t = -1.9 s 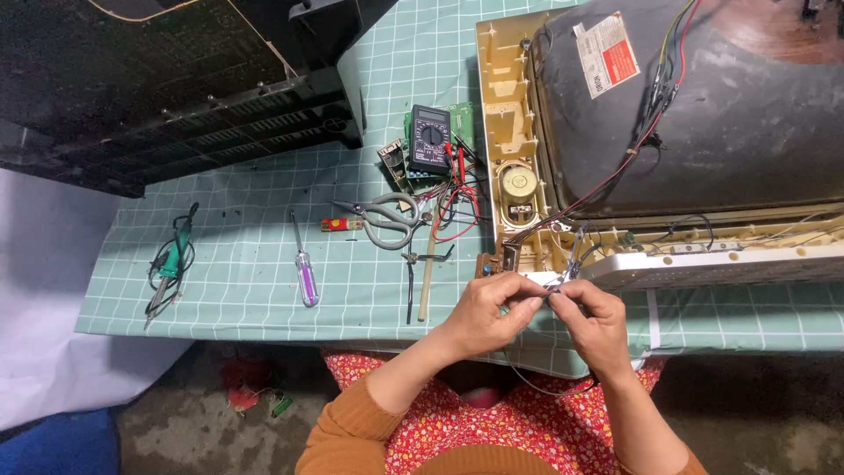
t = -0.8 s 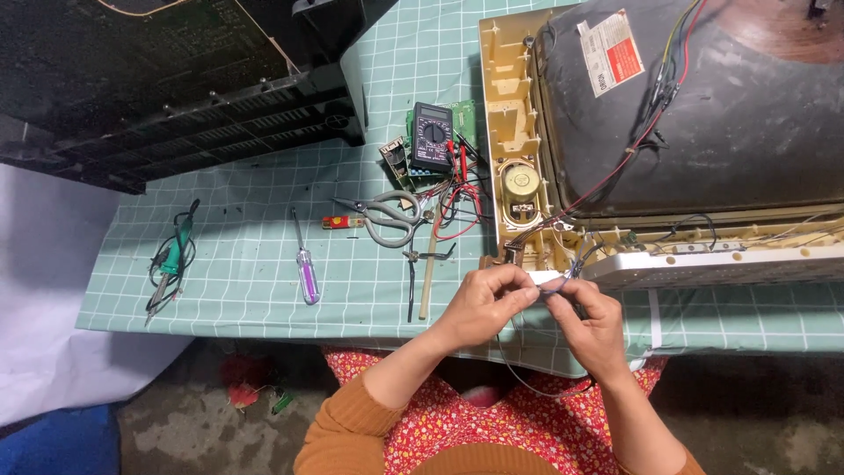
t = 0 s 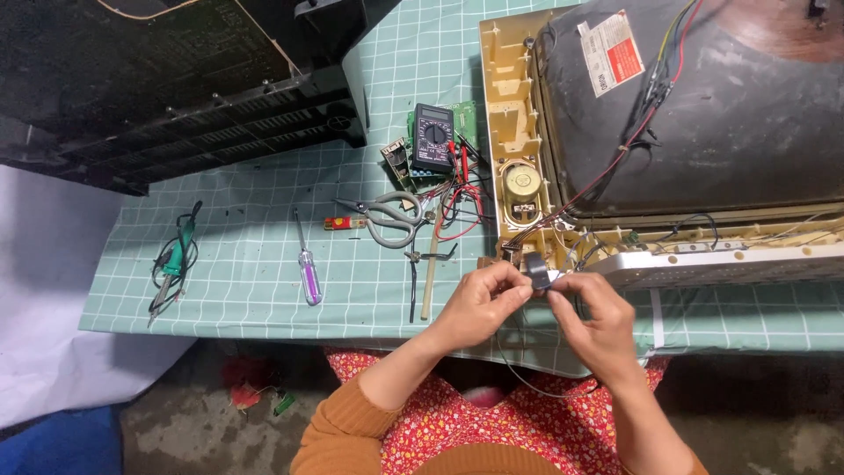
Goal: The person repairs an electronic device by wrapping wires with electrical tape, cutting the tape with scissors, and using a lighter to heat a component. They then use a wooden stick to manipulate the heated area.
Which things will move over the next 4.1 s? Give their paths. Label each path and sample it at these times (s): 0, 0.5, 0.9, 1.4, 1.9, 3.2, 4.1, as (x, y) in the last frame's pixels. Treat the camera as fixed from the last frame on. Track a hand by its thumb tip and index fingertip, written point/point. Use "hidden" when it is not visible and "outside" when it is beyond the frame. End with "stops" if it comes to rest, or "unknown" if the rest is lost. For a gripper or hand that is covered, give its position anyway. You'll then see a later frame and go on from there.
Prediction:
black electrical tape roll: (537, 272) (555, 281) (559, 284) (552, 291) hidden (555, 317) (557, 306)
thin spliced wires: (541, 290) (542, 295) (547, 300) (549, 311) hidden (534, 281) (545, 293)
left hand: (529, 289)/(530, 290) (540, 297)/(540, 299) (542, 301)/(544, 304) (550, 308)/(552, 309) (549, 298)/(540, 303) (530, 284)/(535, 280) (544, 299)/(543, 297)
right hand: (550, 292)/(553, 288) (542, 252)/(546, 234) (577, 291)/(554, 277) (568, 262)/(544, 254) (563, 287)/(534, 267) (574, 342)/(556, 326) (601, 307)/(588, 267)

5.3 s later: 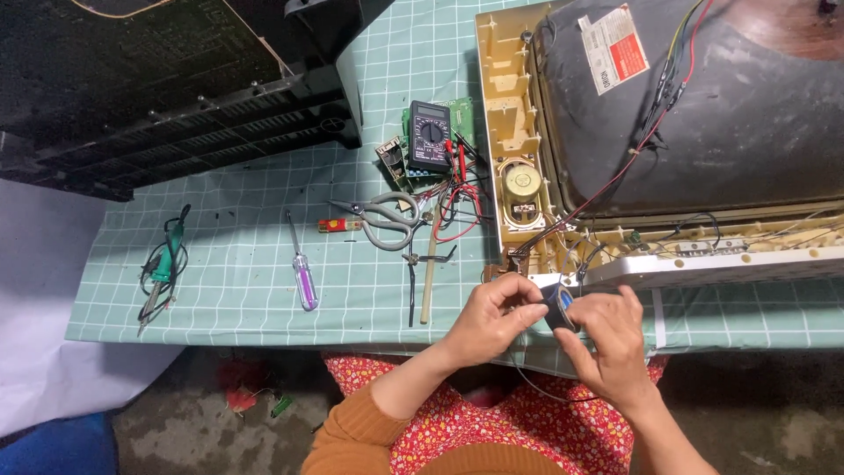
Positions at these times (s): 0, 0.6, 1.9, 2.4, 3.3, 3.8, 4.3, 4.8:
black electrical tape roll: (561, 307) (551, 306) (536, 295) (535, 291) hidden hidden hidden hidden
grey-handled scissors: (378, 218) (378, 218) (378, 218) (378, 218) (368, 219) (368, 214) (374, 211) (446, 226)
left hand: (543, 308)/(538, 307) (536, 299)/(528, 298) (524, 279)/(521, 271) (524, 285)/(521, 266) (522, 303)/(525, 297) (497, 291)/(499, 308) (507, 299)/(507, 301) (500, 288)/(507, 281)
right hand: (558, 332)/(566, 322) (550, 329)/(558, 318) (534, 317)/(545, 310) (534, 316)/(543, 304) (405, 224)/(408, 228) (396, 211)/(385, 206) (399, 210)/(385, 198) (481, 269)/(467, 209)

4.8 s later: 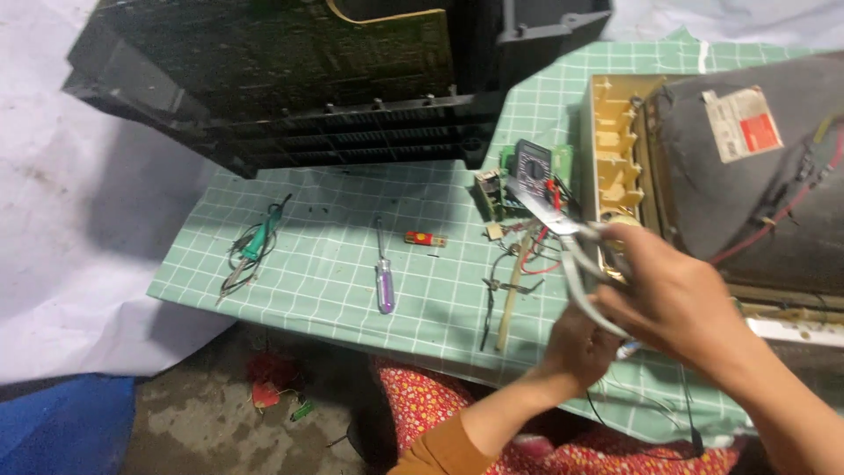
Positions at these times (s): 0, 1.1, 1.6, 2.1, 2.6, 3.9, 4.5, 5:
grey-handled scissors: (580, 248) (748, 422) (712, 396) (658, 367) (659, 373) (731, 398) (744, 379) (736, 375)
left hand: (610, 321)/(617, 316) (637, 309)/(640, 310) (637, 313)/(639, 317) (638, 317)/(640, 322) (642, 323)/(645, 330) (630, 305)/(637, 312) (637, 315)/(639, 319) (648, 325)/(647, 326)
right hand: (606, 296)/(602, 236) outside/(721, 376) (665, 381)/(710, 355) (623, 369)/(666, 349) (627, 368)/(664, 348) (684, 411)/(715, 358) (701, 430)/(734, 346) (695, 418)/(716, 343)

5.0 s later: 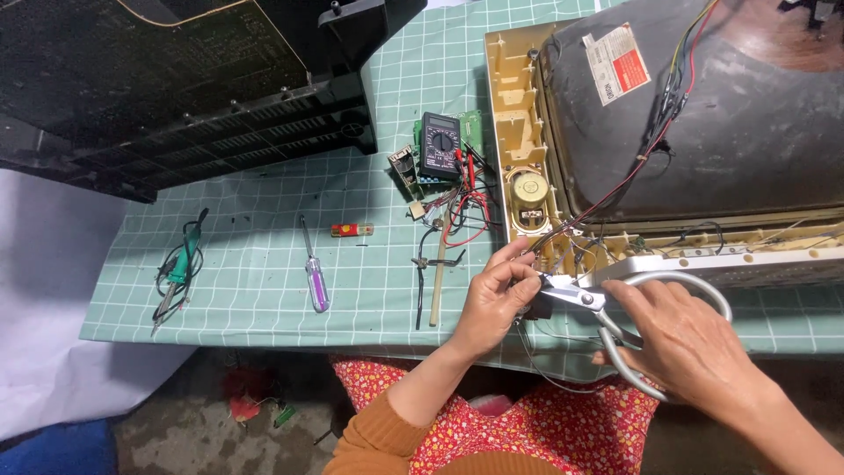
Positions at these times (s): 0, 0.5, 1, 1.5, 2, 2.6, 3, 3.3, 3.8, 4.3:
black electrical tape roll: (538, 305) (537, 304) (532, 291) (530, 292) (535, 310) (525, 308) (518, 307) (521, 296) (543, 304) (674, 336)
grey-handled scissors: (620, 314) (616, 314) (616, 317) (689, 326) (372, 254) (374, 269) stops
thin spliced wires: (538, 274) (537, 272) (522, 258) (517, 256) hidden hidden hidden (507, 263) (524, 275) (517, 280)
left hand: (538, 282)/(539, 282) (535, 279)/(538, 280) (516, 266)/(521, 269) (514, 264)/(521, 243) (518, 279)/(522, 273) (534, 286)/(523, 278) (511, 286)/(507, 298) (501, 274)/(511, 253) (517, 281)/(526, 271) (508, 280)/(519, 267)
right hand: (597, 359)/(607, 286) (614, 345)/(606, 286) (606, 349)/(616, 290) (653, 333)/(691, 279) (379, 258)/(365, 246) (379, 269)/(371, 266) (383, 250)/(357, 232) (546, 277)/(552, 246) (550, 302)/(551, 275) (695, 320)/(696, 304)

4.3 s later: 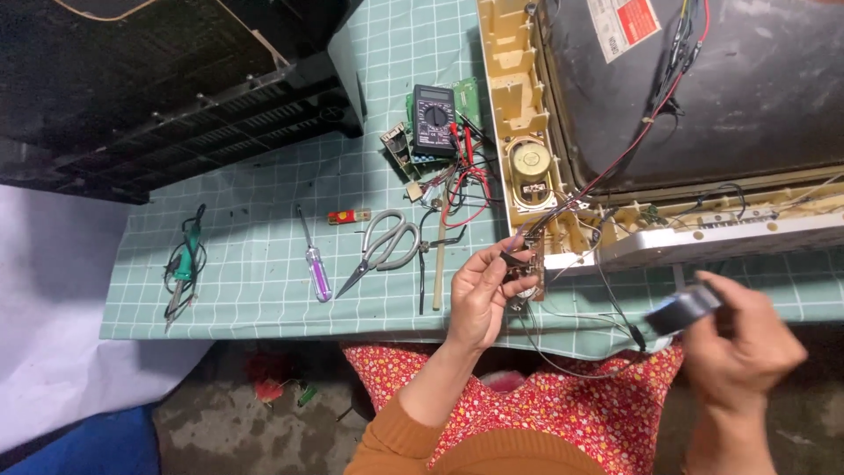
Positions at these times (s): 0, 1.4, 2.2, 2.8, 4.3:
thin spliced wires: (513, 260) (533, 274) (536, 275) (541, 278) (544, 280)
left hand: (502, 261)/(514, 246) (530, 276)/(527, 270) (533, 281)/(532, 274) (541, 283)/(541, 279) (545, 287)/(542, 279)
right hand: (706, 293)/(707, 275) (538, 282)/(539, 280) (541, 267)/(543, 271) (547, 267)/(553, 251) (550, 280)/(539, 279)

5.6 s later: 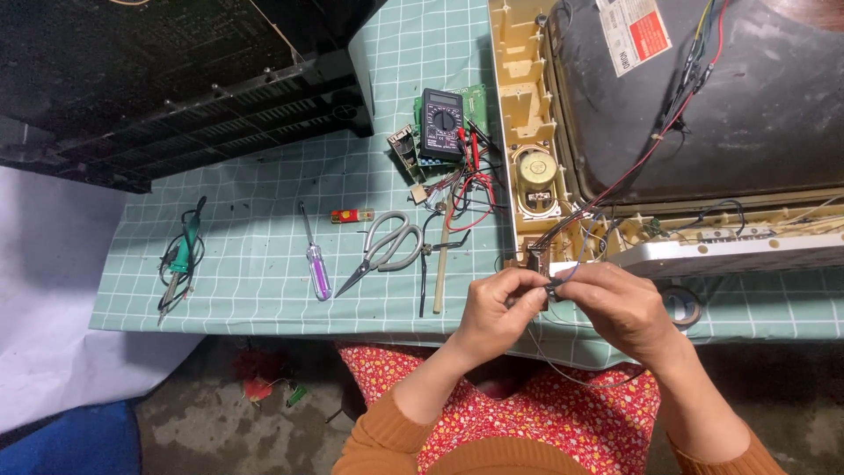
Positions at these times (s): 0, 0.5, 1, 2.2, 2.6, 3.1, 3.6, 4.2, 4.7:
right hand: (568, 285)/(558, 294) (571, 284)/(561, 294) (563, 292)/(563, 286) (565, 291)/(560, 292) (560, 293)/(556, 294) (557, 293)/(556, 288) (552, 296)/(551, 291) (557, 289)/(550, 292) (569, 284)/(558, 278)

